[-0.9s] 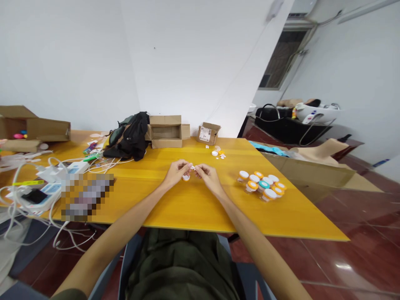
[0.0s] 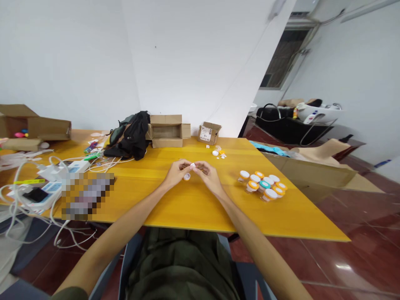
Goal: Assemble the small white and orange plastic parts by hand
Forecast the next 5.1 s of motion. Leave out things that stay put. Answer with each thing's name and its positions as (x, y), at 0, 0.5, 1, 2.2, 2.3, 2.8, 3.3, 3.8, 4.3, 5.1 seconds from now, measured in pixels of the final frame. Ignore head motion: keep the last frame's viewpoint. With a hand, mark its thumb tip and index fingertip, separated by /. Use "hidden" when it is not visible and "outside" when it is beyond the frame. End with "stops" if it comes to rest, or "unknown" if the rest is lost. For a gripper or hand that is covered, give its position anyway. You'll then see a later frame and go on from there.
small white plastic insert: (193, 166) (197, 166) (193, 170) (191, 175) (191, 175) (191, 175) (192, 176) (192, 176) (192, 175) (189, 168)
left hand: (195, 167)/(194, 168) (192, 171)/(190, 171) (191, 183)/(189, 178) (194, 184)/(192, 178) (194, 183)/(192, 178) (194, 183)/(192, 179) (193, 183)/(192, 179) (193, 183)/(192, 179) (194, 183)/(192, 177) (197, 175)/(193, 169)
right hand: (192, 169)/(192, 166) (193, 169)/(192, 166) (191, 171)/(188, 171) (190, 174)/(185, 176) (191, 174)/(185, 176) (191, 175)/(186, 176) (192, 175)/(186, 176) (192, 175)/(186, 177) (190, 173)/(186, 173) (194, 170)/(193, 170)

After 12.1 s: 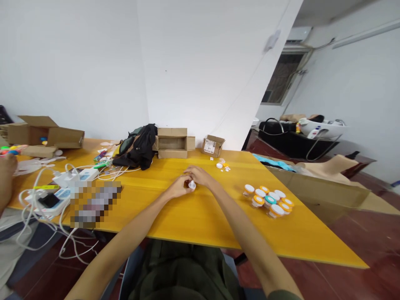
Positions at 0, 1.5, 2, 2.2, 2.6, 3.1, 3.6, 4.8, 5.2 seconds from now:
small clear plastic cover: (187, 172) (197, 181) stops
left hand: (193, 190)/(192, 186) (195, 188)/(191, 179) (196, 188)/(192, 180) (196, 189)/(192, 180) (195, 187)/(193, 181) (195, 187)/(193, 181) (195, 188)/(193, 182) (195, 180)/(195, 182) (194, 178)/(194, 182)
right hand: (188, 177)/(181, 176) (194, 183)/(193, 179) (194, 183)/(192, 180) (193, 183)/(192, 180) (194, 183)/(193, 180) (194, 182)/(192, 181) (194, 180)/(193, 184) (194, 184)/(193, 179) (194, 181)/(192, 181)

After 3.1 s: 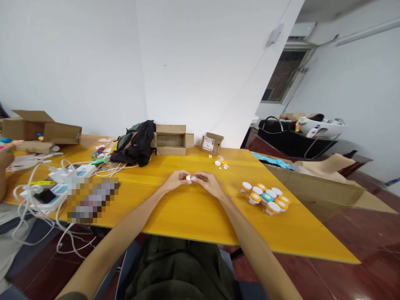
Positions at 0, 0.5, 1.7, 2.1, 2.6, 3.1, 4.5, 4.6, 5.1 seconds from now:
left hand: (193, 185)/(191, 178) (193, 185)/(191, 179) (193, 177)/(193, 179) (192, 175)/(192, 179) (190, 172)/(187, 179) stops

